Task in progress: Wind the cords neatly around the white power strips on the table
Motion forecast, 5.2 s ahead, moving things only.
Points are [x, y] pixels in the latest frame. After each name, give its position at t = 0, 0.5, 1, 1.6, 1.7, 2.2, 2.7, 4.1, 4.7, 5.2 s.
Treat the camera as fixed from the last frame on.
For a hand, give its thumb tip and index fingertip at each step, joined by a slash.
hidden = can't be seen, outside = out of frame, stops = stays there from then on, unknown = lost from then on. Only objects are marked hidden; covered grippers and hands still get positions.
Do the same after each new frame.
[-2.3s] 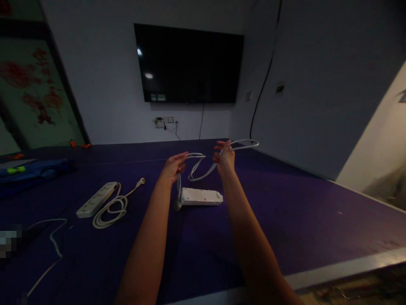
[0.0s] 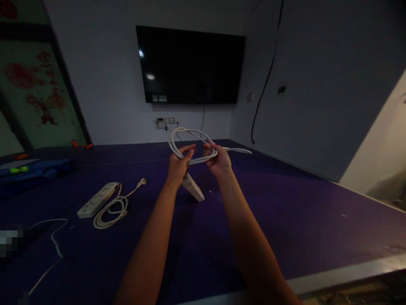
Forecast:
white power strip with blue sockets and cord: [193, 188] [184, 190] [175, 196] [186, 198] [185, 197] [181, 195] [179, 197] [170, 193] [162, 183] [142, 185]
left hand: [195, 149]/[195, 147] [185, 147]/[188, 149] [189, 147]/[190, 145] [208, 156]/[210, 164] [201, 150]/[207, 158] [197, 150]/[195, 164] [197, 148]/[194, 163] [175, 143]/[176, 145] [132, 132]/[135, 137] [109, 133]/[111, 137]
right hand: [209, 144]/[210, 145] [207, 143]/[226, 140] [200, 144]/[197, 140] [201, 173]/[197, 175] [201, 168]/[196, 169] [192, 159]/[193, 157] [229, 132]/[216, 145] [257, 146]/[254, 149] [214, 149]/[213, 152] [172, 178]/[168, 182]

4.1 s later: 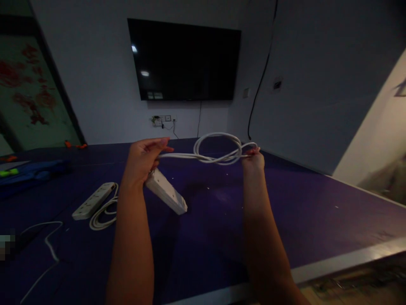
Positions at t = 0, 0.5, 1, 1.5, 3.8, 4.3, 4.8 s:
white power strip with blue sockets and cord: [166, 191] [157, 181] [137, 184] [135, 183] [136, 192] stops
left hand: [170, 140]/[172, 142] [124, 129]/[128, 135] [100, 130]/[102, 135] [81, 132]/[91, 137] [147, 175]/[137, 162] [200, 202]/[200, 190] [196, 209]/[197, 198]
right hand: [253, 141]/[250, 144] [211, 146]/[210, 149] [169, 176]/[165, 180] [140, 210]/[142, 187] [188, 188]/[190, 198] [194, 205]/[193, 207] [193, 210]/[192, 212]

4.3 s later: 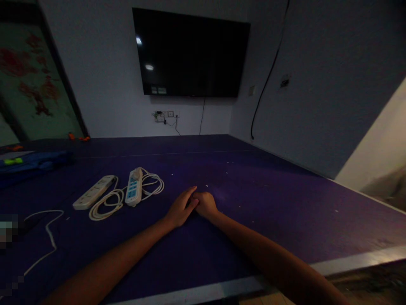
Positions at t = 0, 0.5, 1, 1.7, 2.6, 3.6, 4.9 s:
left hand: [198, 200]/[198, 188] [194, 206]/[195, 195] stops

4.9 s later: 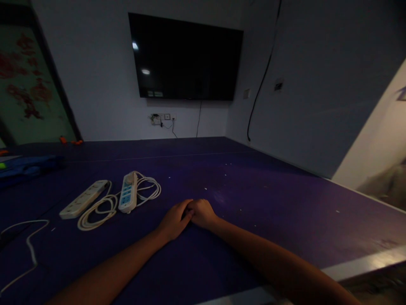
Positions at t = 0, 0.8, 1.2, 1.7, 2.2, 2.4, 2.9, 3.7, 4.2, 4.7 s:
left hand: [193, 212]/[195, 202] [193, 212]/[195, 201] [193, 211]/[193, 197] [202, 232]/[194, 195] [205, 239]/[198, 200] [204, 234]/[198, 199] [202, 228]/[183, 187] [205, 236]/[189, 217] [205, 239]/[190, 226] [204, 238]/[190, 225]
right hand: [190, 213]/[188, 215] [191, 213]/[188, 215] [188, 210]/[185, 210] [182, 215]/[177, 208] [183, 217]/[178, 213] [184, 216]/[180, 214] [184, 206]/[184, 204] [182, 216]/[185, 221] [184, 222]/[191, 229] [185, 218]/[190, 226]

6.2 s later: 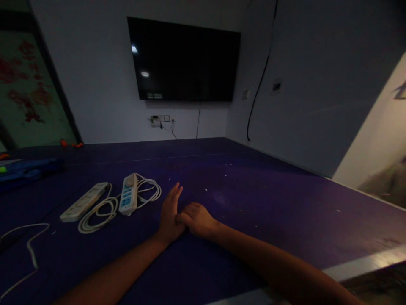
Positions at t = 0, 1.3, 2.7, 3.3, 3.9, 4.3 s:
white power strip with blue sockets and cord: [129, 194] [129, 194] [132, 195] [131, 191] [152, 172] [163, 168]
left hand: [187, 212]/[182, 188] [187, 217]/[192, 220] [142, 184]/[133, 180] [136, 184]/[130, 180] [159, 164]/[156, 161] [171, 159]/[167, 156]
right hand: [180, 221]/[176, 222] [185, 222]/[177, 218] [190, 202]/[184, 200] [189, 203]/[183, 203] [189, 197]/[189, 183] [187, 184]/[196, 168]

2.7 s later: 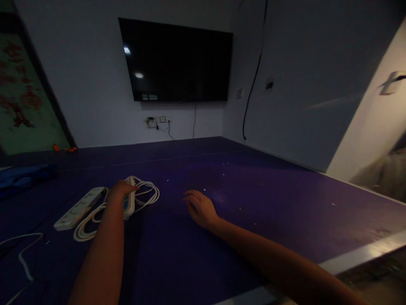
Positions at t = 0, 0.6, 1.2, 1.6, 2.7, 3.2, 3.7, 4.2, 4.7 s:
white power strip with blue sockets and cord: [129, 198] [128, 195] [148, 174] [160, 170] [166, 194] [171, 201] [172, 210] stops
left hand: [139, 187]/[130, 184] [133, 188]/[127, 184] [156, 166]/[153, 163] [168, 161]/[163, 157] [175, 187]/[169, 169] [180, 195]/[176, 178] [184, 202]/[178, 180] [186, 206]/[181, 186] [187, 182]/[178, 159]
right hand: [189, 203]/[183, 201] [188, 204]/[182, 204] [188, 198]/[188, 184] [185, 185]/[194, 169] [207, 162]/[211, 163] [211, 152]/[207, 148] [206, 151]/[199, 146] [201, 157]/[193, 153] [193, 160]/[186, 158]

